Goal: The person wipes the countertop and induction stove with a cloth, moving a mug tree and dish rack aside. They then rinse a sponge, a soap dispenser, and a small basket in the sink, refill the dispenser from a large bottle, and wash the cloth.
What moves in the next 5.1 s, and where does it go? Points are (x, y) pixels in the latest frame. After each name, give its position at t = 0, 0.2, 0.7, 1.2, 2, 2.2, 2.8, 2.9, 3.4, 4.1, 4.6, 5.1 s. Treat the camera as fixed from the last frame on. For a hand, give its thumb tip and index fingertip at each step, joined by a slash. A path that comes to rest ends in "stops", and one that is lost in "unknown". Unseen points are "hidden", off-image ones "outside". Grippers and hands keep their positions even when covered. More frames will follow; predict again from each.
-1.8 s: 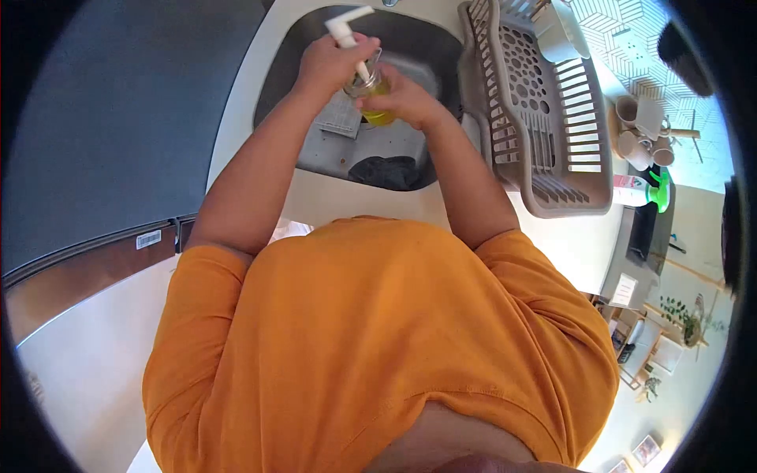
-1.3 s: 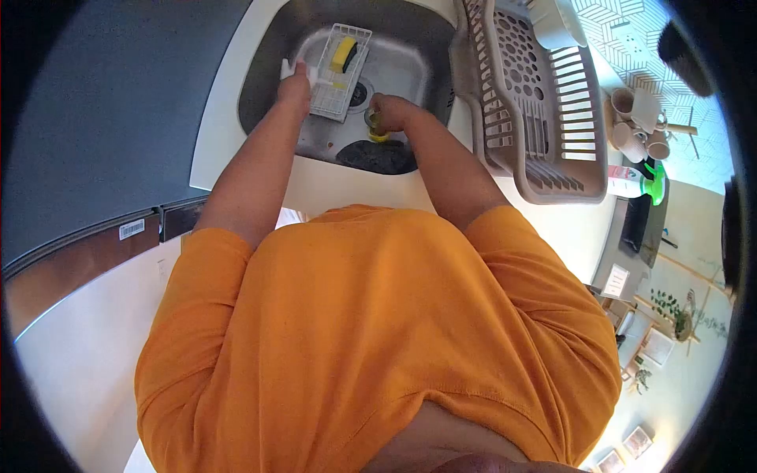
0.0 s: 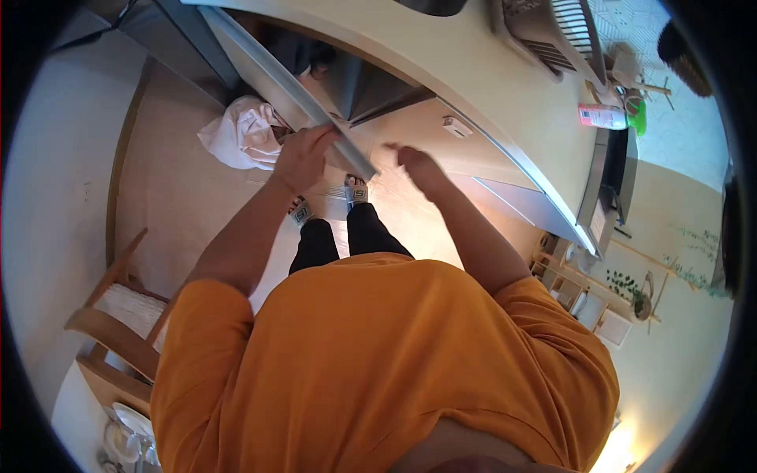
wooden cabinet door: (290, 92) (278, 125) (207, 141) (212, 132) (199, 116) (194, 111) (208, 101) stops
large jug of yellow soap: hidden hidden (272, 86) (364, 32) (328, 94) (311, 111) (606, 161) (594, 115) outside outside outside outside
left hand: (323, 149)/(338, 132) (293, 172)/(305, 155) (227, 198)/(209, 164) (196, 200)/(193, 178) (171, 209)/(167, 175) (172, 207)/(166, 173) (412, 140)/(399, 38) (492, 111)/(466, 18) outside outside outside outside
right hand: (397, 154)/(388, 153) (336, 188)/(341, 197) (295, 148)/(288, 145) (370, 29)/(372, 30) (350, 82)/(363, 81) (350, 92)/(345, 98) (551, 107)/(549, 91) (550, 32)/(554, 35) outside outside outside outside

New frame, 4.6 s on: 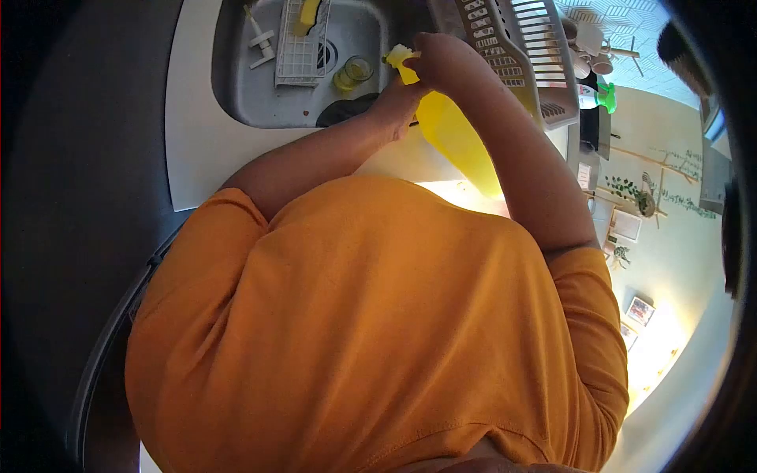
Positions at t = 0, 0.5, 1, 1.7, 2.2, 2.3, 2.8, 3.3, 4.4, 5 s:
large jug of yellow soap: (453, 128) (448, 122) (442, 118) (439, 112) (435, 110) (435, 110) (435, 110) (437, 109) (504, 165) (417, 368)
left hand: (442, 81)/(437, 69) (434, 73)/(433, 67) (428, 70)/(431, 67) (422, 67)/(425, 70) (423, 65)/(432, 67) (425, 67)/(431, 67) (421, 67)/(424, 65) (422, 68)/(424, 63) (458, 133)/(441, 103) (324, 276)/(319, 266)

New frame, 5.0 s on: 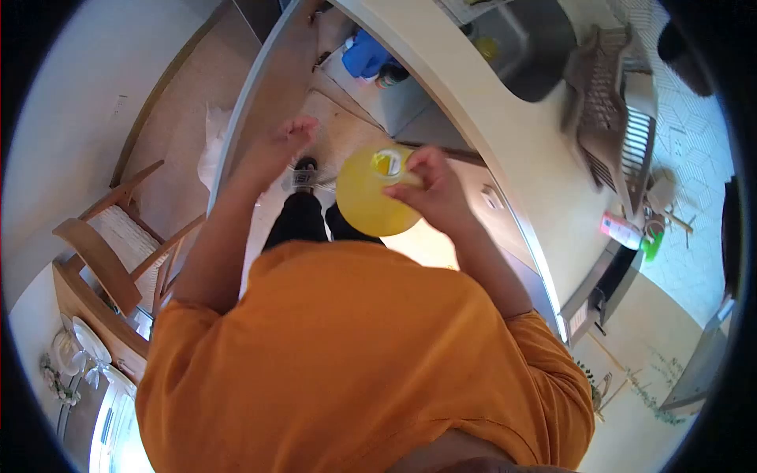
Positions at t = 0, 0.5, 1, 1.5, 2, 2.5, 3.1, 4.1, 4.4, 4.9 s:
clear soap dispenser bottle: (486, 48) (486, 48) (486, 48) (486, 48) (482, 43) (496, 43) (537, 13) outside outside outside
large jug of yellow soap: (378, 189) (388, 119) hidden hidden hidden hidden hidden hidden hidden hidden
left hand: (312, 131)/(315, 126) (296, 186)/(297, 182) (331, 181)/(329, 172) outside outside outside outside outside outside outside
right hand: (387, 191)/(407, 166) (402, 115)/(406, 114) (388, 127)/(395, 125) (504, 65)/(532, 41) (473, 54)/(492, 36) (486, 46)/(503, 40) (527, 13)/(547, 8) outside outside (599, 17)/(593, 20)

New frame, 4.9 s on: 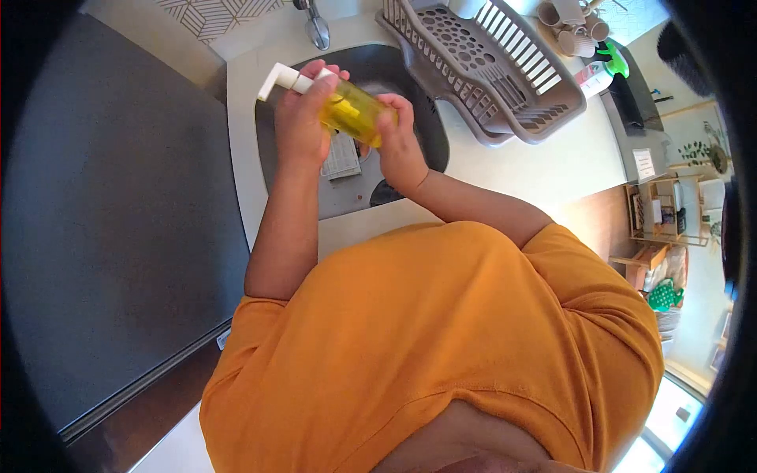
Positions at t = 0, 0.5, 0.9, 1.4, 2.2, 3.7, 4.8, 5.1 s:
clear soap dispenser bottle: (355, 114) (353, 103) (327, 103) (343, 93) (341, 96) (372, 128) stops
white dispenser pump: (304, 84) (298, 96) (278, 105) (308, 75) (307, 93) (376, 113) stops
small white basket: (341, 156) (341, 156) (341, 156) (341, 156) (341, 156) (341, 156) (330, 127) (344, 118)
left hand: (332, 79)/(321, 67) (313, 80)/(305, 75) (295, 87)/(302, 88) (319, 69)/(332, 65) (327, 83)/(342, 82) (380, 122)/(376, 104) (334, 161)/(322, 168) (315, 134)/(315, 136)
right hand: (381, 114)/(381, 98) (370, 100)/(373, 90) (318, 49)/(322, 41) (306, 38)/(301, 30) (341, 106)/(339, 93) (329, 90)/(316, 88) stops

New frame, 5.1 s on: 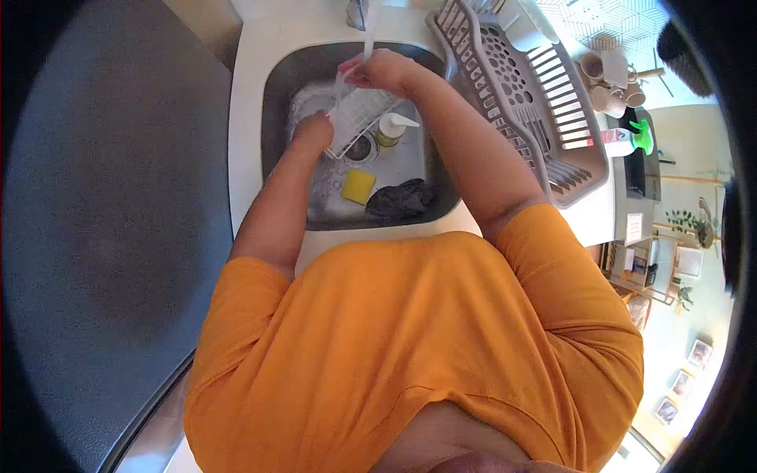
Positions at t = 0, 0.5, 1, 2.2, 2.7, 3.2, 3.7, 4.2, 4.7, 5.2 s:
clear soap dispenser bottle: (388, 134) (388, 134) (388, 134) (388, 134) (384, 139) (370, 121) (344, 95) (251, 7) (249, 19) (249, 19)
white dispenser pump: (394, 122) (394, 122) (394, 122) (394, 122) (380, 120) (350, 103) (328, 71) outside outside outside
small white basket: (360, 116) (368, 108) (322, 96) (290, 11) (280, 22) stops
dark gray cloth: (399, 199) (399, 199) (399, 199) (399, 199) (399, 199) (399, 199) (399, 199) (399, 199) (400, 188) (368, 85)
left hand: (325, 126)/(323, 127) (334, 88)/(331, 88) (309, 69)/(305, 63) (243, 18)/(235, 19) (383, 157)/(376, 124) (366, 113)/(355, 100) (345, 89)/(334, 76) outside (294, 50)/(276, 34) (380, 73)/(370, 79)
right hand: (353, 89)/(340, 82) (353, 76)/(341, 71) (361, 94)/(361, 89) (382, 41)/(380, 30) (378, 134)/(383, 113) (373, 90)/(363, 84) (387, 72)/(362, 37) (399, 159)/(389, 153) (397, 163)/(400, 161) (357, 30)/(351, 40)

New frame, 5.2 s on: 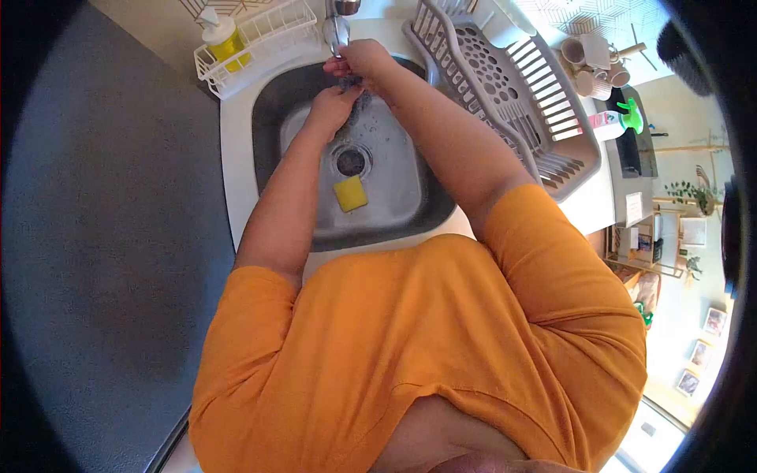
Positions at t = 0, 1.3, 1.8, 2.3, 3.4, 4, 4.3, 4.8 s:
dark gray cloth: (351, 104) (351, 153) (348, 131) (341, 142) (358, 126) (364, 135) (369, 163) (368, 160)
left hand: (362, 89)/(353, 96) (335, 117)/(353, 113) (351, 112)/(344, 116) (334, 120)/(350, 130) (360, 121)/(367, 124) (383, 144)/(377, 145) (370, 174)/(365, 170) (365, 176)/(355, 176)
right hand: (334, 49)/(329, 59) (324, 121)/(328, 113) (344, 135)/(335, 119) (353, 151)/(339, 135) (359, 97)/(351, 85) (333, 126)/(310, 112) (365, 137)/(359, 137) (356, 135)/(350, 137)

